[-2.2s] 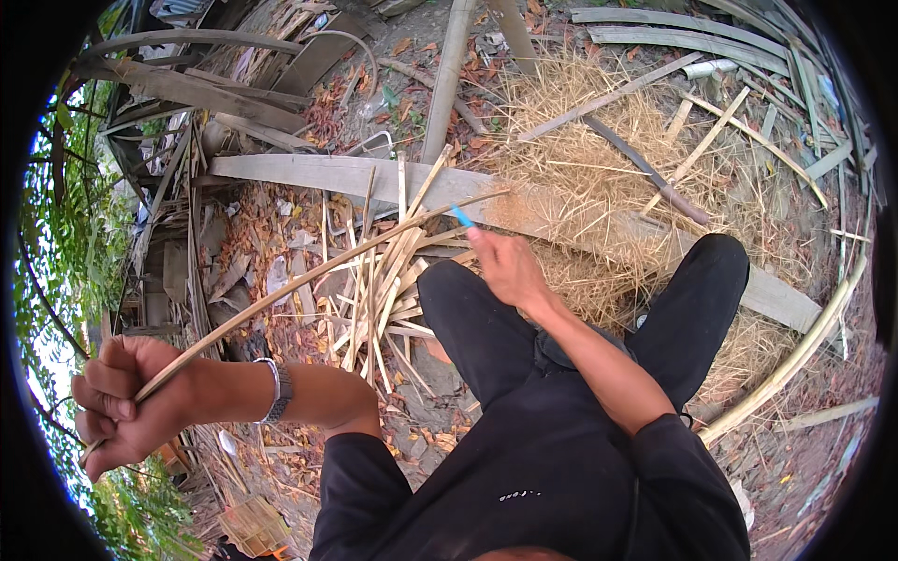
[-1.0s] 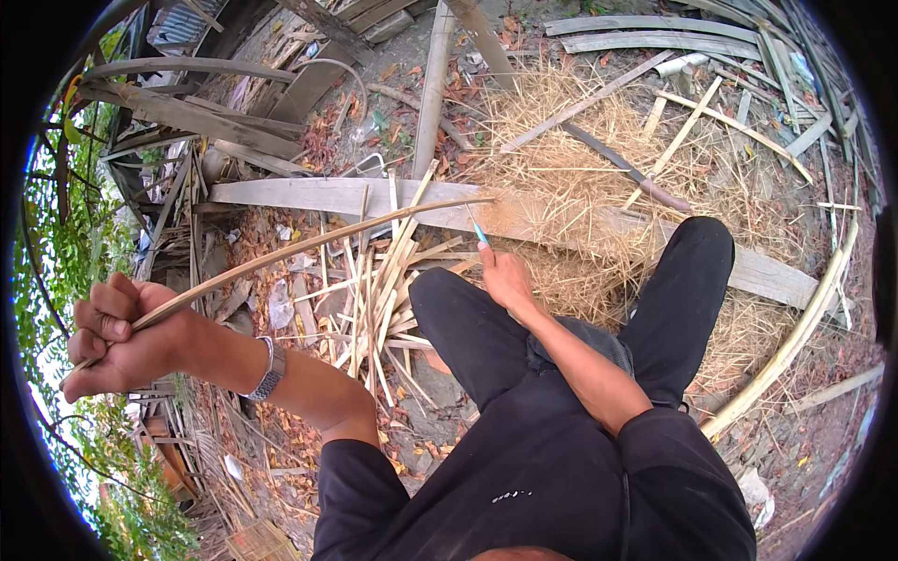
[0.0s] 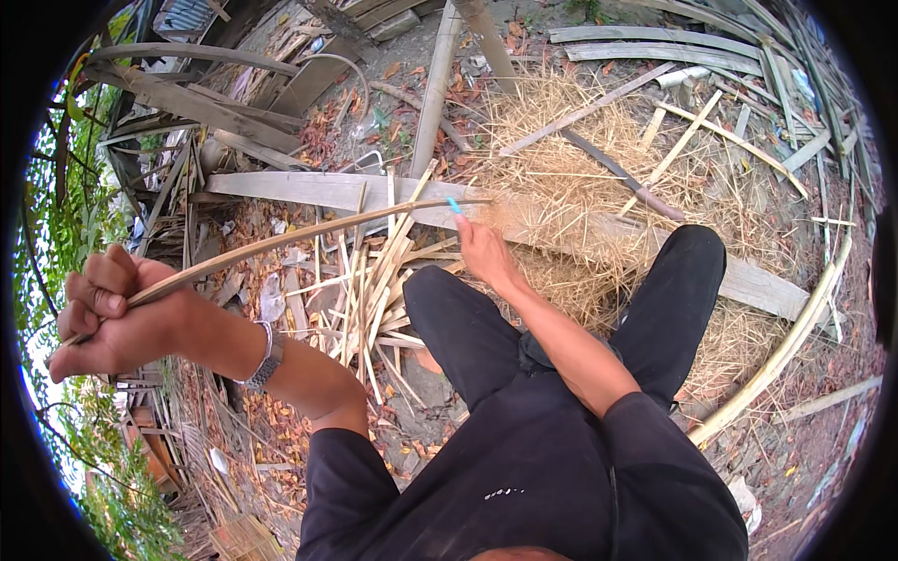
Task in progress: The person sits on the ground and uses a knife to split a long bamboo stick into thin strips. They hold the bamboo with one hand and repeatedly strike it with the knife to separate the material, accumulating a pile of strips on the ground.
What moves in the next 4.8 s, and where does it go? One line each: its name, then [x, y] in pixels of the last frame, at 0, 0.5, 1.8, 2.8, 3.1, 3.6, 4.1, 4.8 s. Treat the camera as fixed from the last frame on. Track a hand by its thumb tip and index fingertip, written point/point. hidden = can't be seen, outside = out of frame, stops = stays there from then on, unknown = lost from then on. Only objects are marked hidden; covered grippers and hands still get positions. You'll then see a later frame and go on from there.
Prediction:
long bamboo strip: [292, 237] [307, 246] [313, 253] [301, 256] [304, 250] [308, 253] [320, 250] [320, 251]
small knife with blue handle: [455, 206] [451, 216] [507, 222] [475, 217] [469, 221] [472, 214] [493, 238] [507, 218]
left hand: [54, 386]/[100, 320] [73, 395]/[108, 350] [86, 403]/[115, 360] [87, 428]/[119, 366] [80, 417]/[112, 355] [78, 403]/[118, 361] [77, 407]/[117, 360] [77, 413]/[110, 361]
right hand: [471, 220]/[479, 242] [465, 230]/[467, 253] [510, 224]/[521, 245] [477, 227]/[486, 242] [472, 231]/[482, 248] [478, 225]/[486, 245] [492, 246]/[496, 264] [508, 223]/[514, 240]

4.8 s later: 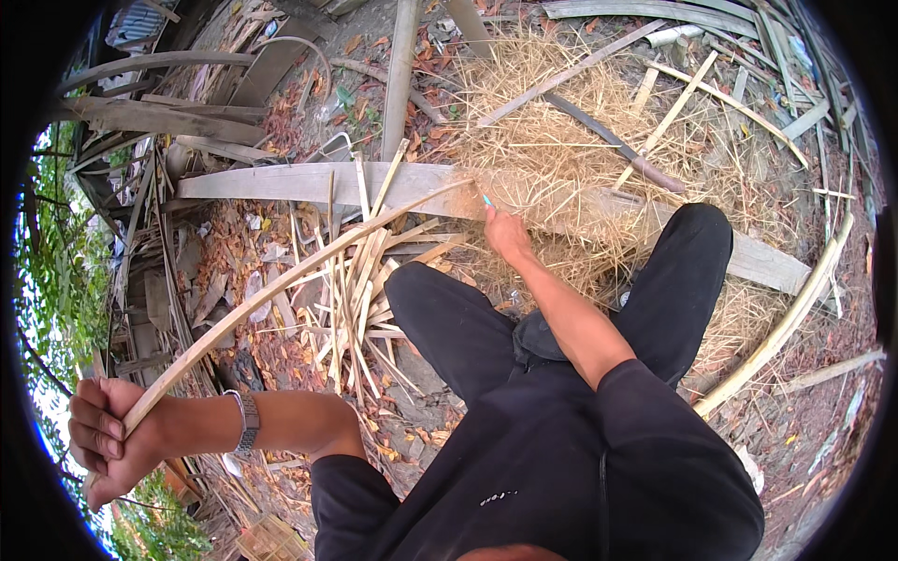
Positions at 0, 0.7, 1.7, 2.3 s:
long bamboo strip: [281, 282] [261, 297] [215, 369] [214, 338]
small knife with blue handle: [487, 201] [429, 210] [506, 256] [402, 231]
right hand: [489, 206]/[496, 223] [439, 222]/[449, 246] [504, 261]/[513, 279] [415, 247]/[432, 249]

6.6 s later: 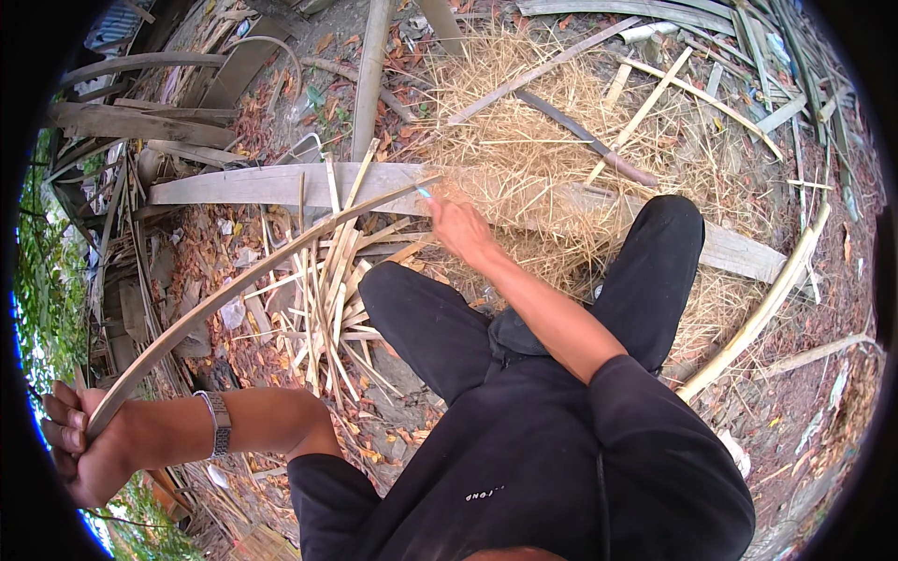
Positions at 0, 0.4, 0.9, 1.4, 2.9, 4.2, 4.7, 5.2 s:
long bamboo strip: [253, 273] [250, 276] [252, 283] [254, 303] [272, 302] [252, 309] [241, 304] [235, 307]
small knife with blue handle: [424, 194] [448, 194] [428, 191] [393, 207] [431, 197] [374, 243] [484, 227] [432, 214]
right hand: [438, 200]/[451, 221] [455, 201]/[469, 218] [437, 205]/[446, 229] [407, 218]/[426, 236] [443, 201]/[457, 218] [393, 256]/[409, 271] [478, 233]/[487, 249] [427, 224]/[441, 249]

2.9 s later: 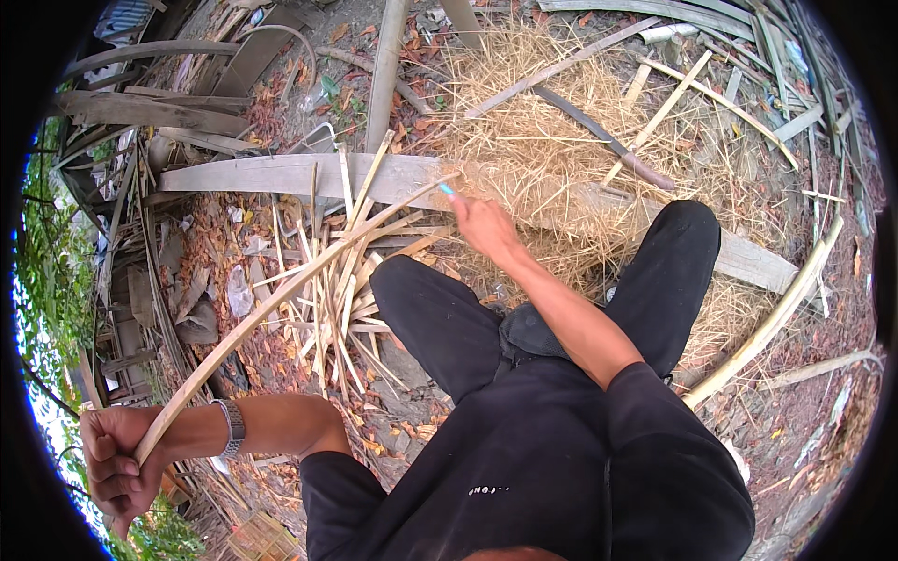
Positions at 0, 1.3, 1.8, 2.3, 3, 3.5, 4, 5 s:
long bamboo strip: [281, 295] [260, 302] [248, 298] [242, 301] [253, 282] [256, 280] [260, 272] [211, 292]
small knife with blue handle: [446, 191] [388, 237] [500, 224] [448, 209] [438, 192] [453, 190] [475, 192] [413, 218]
right hand: [459, 196]/[472, 213] [407, 251]/[423, 267] [493, 230]/[502, 247] [442, 219]/[455, 245] [444, 204]/[460, 225] [460, 202]/[471, 228] [469, 195]/[481, 215] [407, 219]/[424, 238]

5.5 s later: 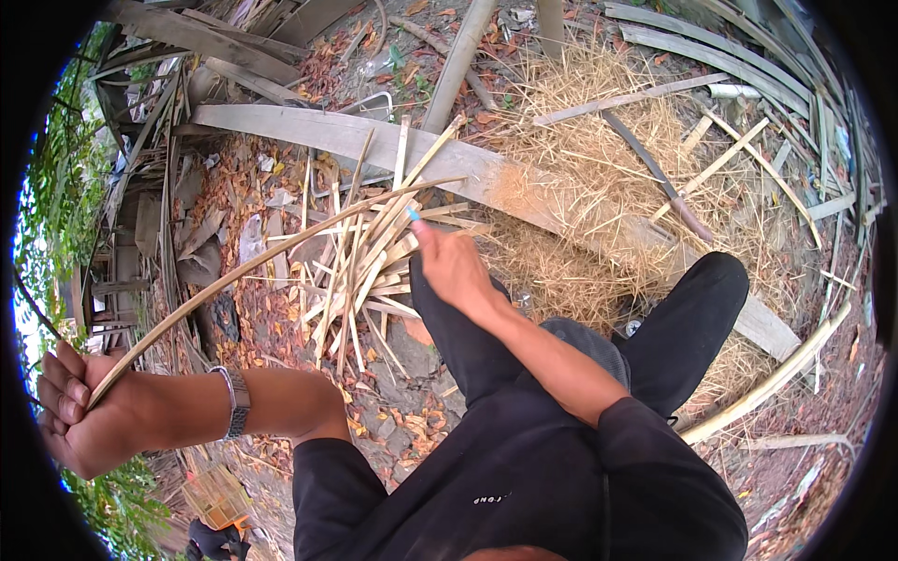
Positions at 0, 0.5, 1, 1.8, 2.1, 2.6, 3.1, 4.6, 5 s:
long bamboo strip: [253, 264] [258, 271] [269, 277] [280, 276] [276, 268] [280, 267] [278, 252] [271, 286] [256, 294]
small knife with blue handle: [413, 215] [413, 199] [469, 222] [461, 210] [446, 193] [461, 200] [478, 203] [428, 224] [492, 233]
right hand: [418, 225]/[431, 255] [429, 210]/[442, 238] [474, 231]/[482, 253] [464, 218]/[470, 249] [451, 204]/[457, 230] [463, 205]/[467, 234] [479, 208]/[484, 231] [431, 243]/[450, 256] [499, 244]/[508, 269]

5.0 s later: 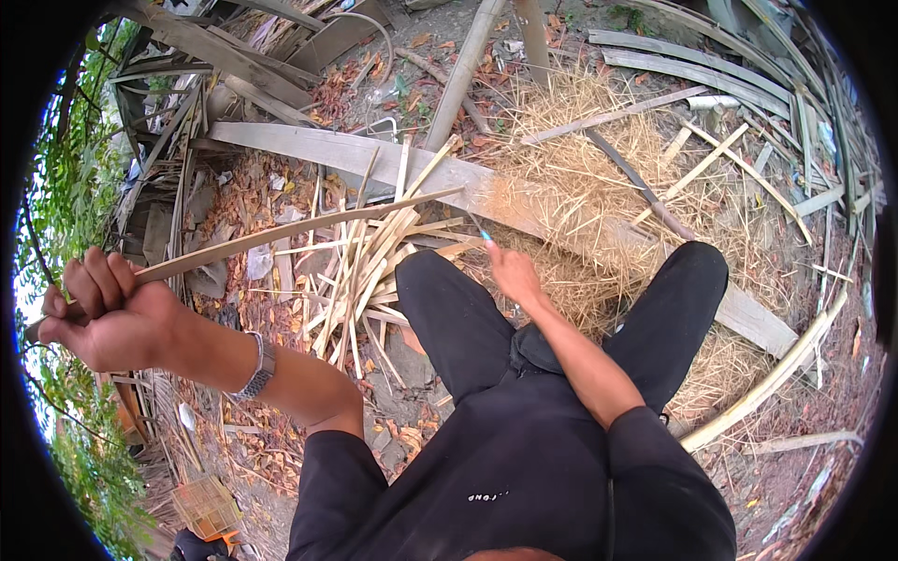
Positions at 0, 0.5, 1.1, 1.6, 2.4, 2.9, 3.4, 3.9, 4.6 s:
long bamboo strip: [281, 231] [277, 240] [280, 242] [300, 251] [288, 222] [292, 228] [291, 229] [290, 230] [270, 221]
small knife with blue handle: [485, 236] [426, 221] [445, 214] [428, 215] [447, 202] [457, 199] [479, 213] [480, 207] [413, 215]
left hand: [43, 324]/[72, 307] [47, 324]/[78, 310] [63, 305]/[88, 327] [70, 348]/[89, 366] [56, 266]/[68, 293] [58, 280]/[73, 310] [60, 287]/[77, 309] [61, 298]/[83, 304] [51, 282]/[76, 272]
right hand: [491, 245]/[501, 270] [444, 225]/[460, 244] [458, 224]/[469, 248] [441, 221]/[449, 246] [456, 208]/[464, 233] [460, 203]/[470, 232] [474, 212]/[486, 235] [478, 206]/[488, 227] [413, 220]/[427, 250]

